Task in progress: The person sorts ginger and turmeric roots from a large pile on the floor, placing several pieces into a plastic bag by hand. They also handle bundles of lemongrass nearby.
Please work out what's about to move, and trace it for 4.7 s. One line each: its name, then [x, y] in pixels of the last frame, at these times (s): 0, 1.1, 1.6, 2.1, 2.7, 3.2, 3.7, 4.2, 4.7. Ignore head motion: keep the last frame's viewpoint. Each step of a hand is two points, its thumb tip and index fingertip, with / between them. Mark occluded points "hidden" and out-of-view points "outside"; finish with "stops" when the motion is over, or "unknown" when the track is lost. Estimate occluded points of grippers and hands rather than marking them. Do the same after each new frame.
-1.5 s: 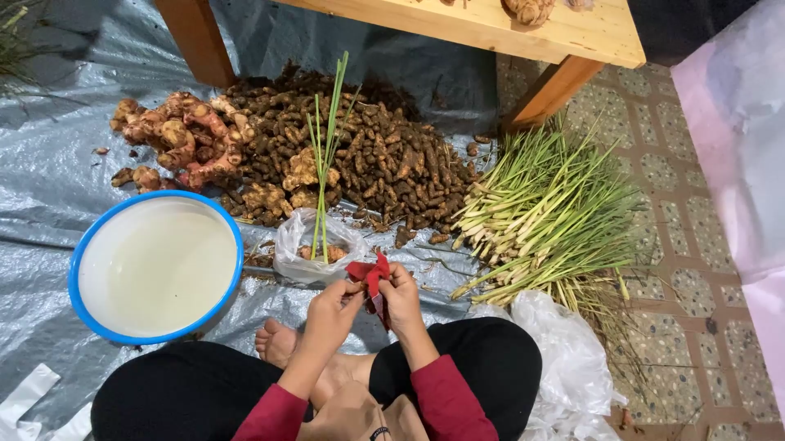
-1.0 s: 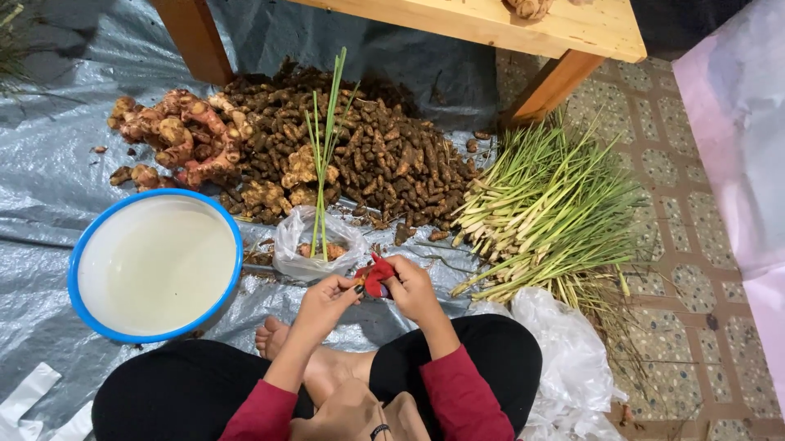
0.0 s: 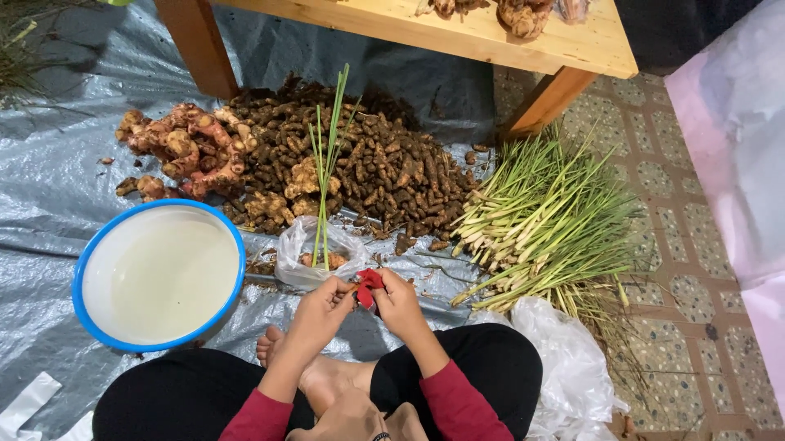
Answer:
red cloth: [368, 285] [387, 278] [370, 279] [369, 279] [392, 268] [372, 278] [384, 288] [391, 280] [374, 287]
small turmeric root: hidden [357, 284] hidden hidden [363, 285] [366, 291] [369, 297] [370, 293] hidden
left hand: [350, 297]/[355, 295] [350, 293]/[350, 283] [356, 297]/[359, 284] [354, 300]/[360, 287] [358, 293]/[358, 283] [357, 293]/[360, 288] [364, 305]/[371, 289] [362, 303]/[364, 294] [356, 296]/[362, 293]
right hand: [372, 288]/[365, 283] [400, 263]/[390, 268] [375, 285]/[374, 272] [376, 292]/[372, 279] [405, 274]/[397, 257] [375, 286]/[372, 281] [387, 275]/[378, 281] [403, 272]/[392, 267] [376, 295]/[369, 291]

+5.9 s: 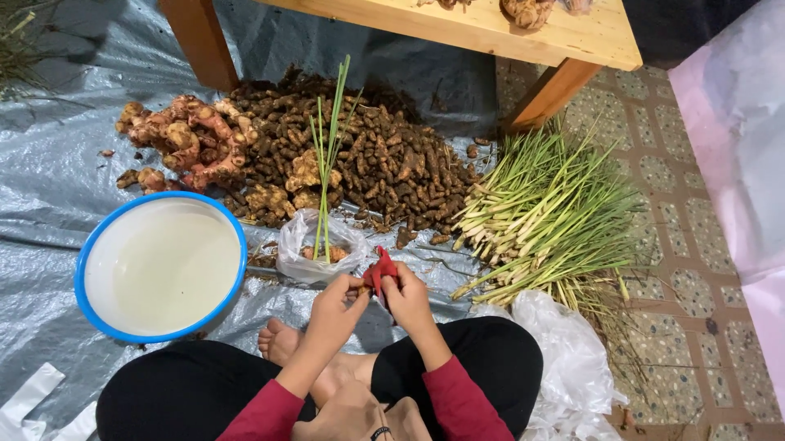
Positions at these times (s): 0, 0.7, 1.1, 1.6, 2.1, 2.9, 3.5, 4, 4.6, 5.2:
red cloth: [380, 272] [380, 268] [392, 286] [375, 281] [382, 283] [379, 277] [373, 283] [387, 268] [392, 266] [371, 277]
left hand: [367, 296]/[367, 285] [365, 295]/[363, 294] [367, 293]/[366, 294] [361, 290]/[361, 288] [360, 299]/[358, 297] [353, 286]/[350, 294] [355, 295]/[353, 302] [349, 291]/[348, 283] [348, 294]/[348, 274] [360, 298]/[358, 291]
right hand: [384, 278]/[379, 272] [383, 273]/[381, 278] [383, 265]/[386, 278] [375, 284]/[373, 276] [381, 285]/[376, 286] [379, 289]/[374, 259] [374, 287]/[376, 287] [395, 272]/[394, 264] [400, 274]/[385, 262] [378, 287]/[373, 266]

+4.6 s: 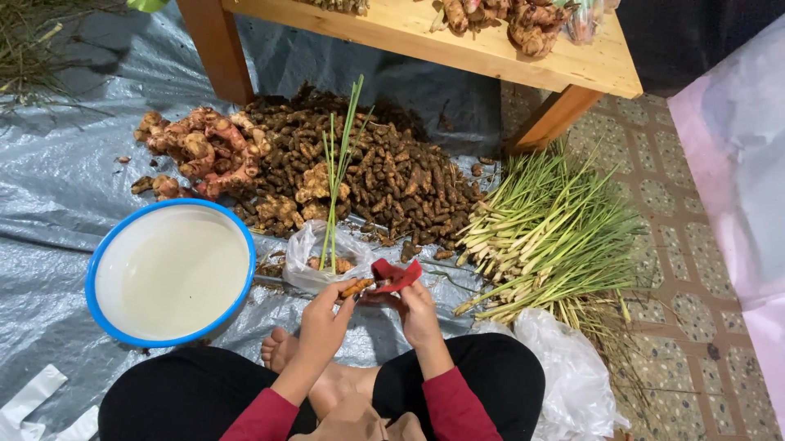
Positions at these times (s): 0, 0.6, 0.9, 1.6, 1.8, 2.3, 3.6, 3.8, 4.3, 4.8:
red cloth: [395, 276] [374, 286] [372, 291] [366, 297] [366, 301] [383, 286] [379, 297] [387, 295] [394, 285] [377, 287]
left hand: [352, 302]/[353, 281] [363, 306]/[361, 299] [354, 302]/[358, 292] [348, 292]/[352, 297] [349, 288]/[354, 299] [355, 284]/[364, 303] [359, 297]/[364, 300] [357, 295]/[360, 302] [354, 294]/[358, 300] [367, 298]/[364, 302]
right hand: [403, 283]/[388, 272] [381, 296]/[376, 275] [374, 299]/[370, 278] [373, 302]/[364, 288] [372, 303]/[361, 289] [388, 285]/[375, 278] [371, 300]/[373, 291] [379, 294]/[378, 293] [386, 289]/[386, 269] [365, 297]/[371, 272]

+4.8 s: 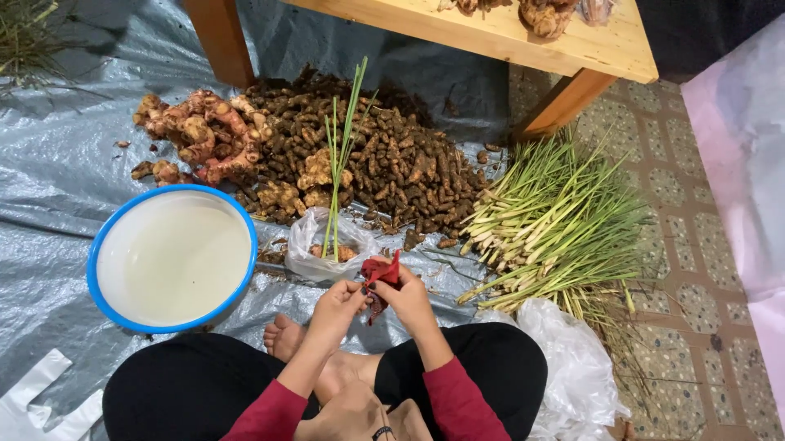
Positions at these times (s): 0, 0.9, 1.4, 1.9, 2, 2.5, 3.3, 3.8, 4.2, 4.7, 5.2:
red cloth: [379, 277] [391, 280] [383, 277] [385, 287] [386, 286] [405, 280] [424, 285] [419, 281] [417, 284] [413, 282] [408, 279]
small turmeric root: [365, 290] [372, 282] [365, 284] [364, 305] [363, 305] [332, 260] hidden hidden hidden hidden hidden
left hand: [368, 288]/[366, 292] [363, 285]/[368, 296] [363, 289]/[362, 297] [368, 306]/[373, 305] [370, 305]/[373, 302] [328, 275]/[332, 266] [328, 254]/[326, 253] [365, 209]/[360, 214] [381, 185]/[380, 171] [388, 188]/[395, 166] [379, 194]/[370, 177]
right hand: [367, 287]/[373, 261] [387, 271]/[391, 261] [371, 290]/[370, 263] [383, 276]/[382, 279] [387, 274]/[386, 282] [409, 266]/[412, 265] [424, 269]/[425, 267] [424, 268]/[419, 267] [421, 272]/[416, 268] [415, 271]/[411, 268] [413, 268]/[407, 264]

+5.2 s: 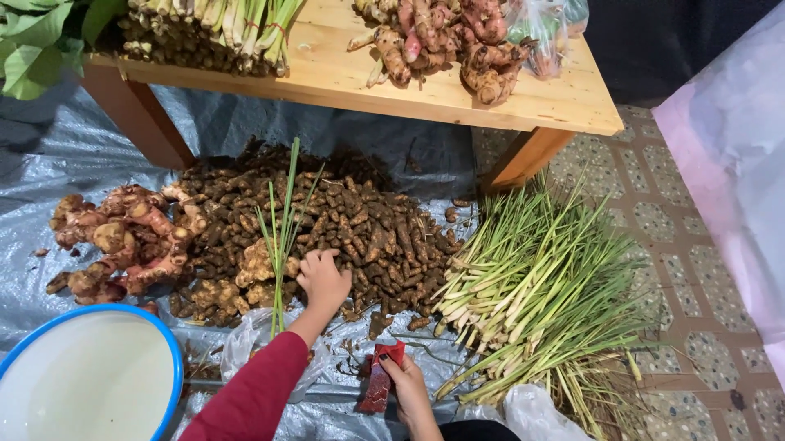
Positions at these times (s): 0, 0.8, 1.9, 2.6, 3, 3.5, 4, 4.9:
red cloth: [380, 376] [380, 376] [381, 347] [372, 366] [352, 378] [363, 375] [362, 367] [374, 365]
long turmeric root: hidden hidden [356, 315] [342, 377] [339, 365] [345, 392] [339, 382] [341, 384]
left hand: [345, 272]/[335, 253] [348, 275]/[349, 249] [336, 315]/[336, 298] [332, 371]/[326, 354] [336, 365]/[327, 363] [345, 396]/[338, 388] [327, 380]/[324, 368] [327, 384]/[329, 366]
right hand: [386, 362]/[380, 355] [384, 362]/[379, 356] [400, 345]/[390, 334] [395, 352]/[370, 345] [345, 385]/[342, 368] [366, 364]/[357, 366] [368, 359]/[359, 346] [376, 345]/[372, 342]

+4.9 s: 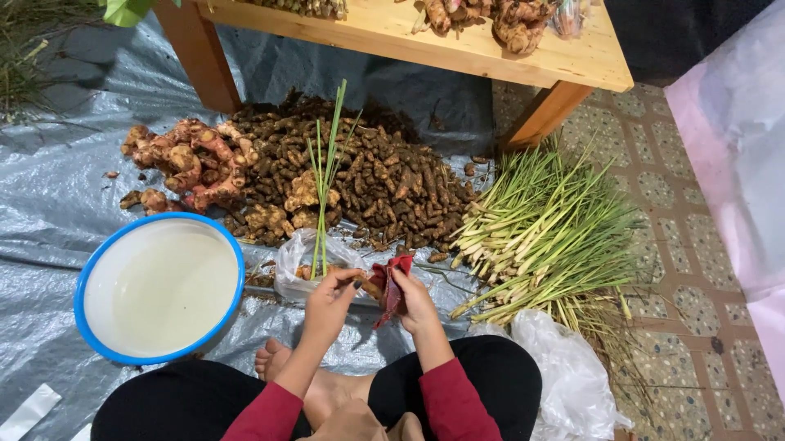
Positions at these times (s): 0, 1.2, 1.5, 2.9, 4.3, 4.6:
red cloth: [391, 284] [382, 282] [397, 276] [385, 285] [398, 266] [377, 276]
long turmeric root: [369, 287] [368, 291] [360, 285] [354, 282] [368, 283] [367, 291]
left hand: [358, 285]/[359, 273] [360, 292]/[363, 284] [346, 285]/[353, 276] [353, 292]/[348, 281] [356, 291]/[364, 284] [361, 297]/[366, 293]
right hand: [394, 267]/[389, 266] [374, 279]/[375, 280] [393, 268]/[390, 267] [397, 273]/[383, 277] [397, 267]/[392, 250] [374, 278]/[373, 272]

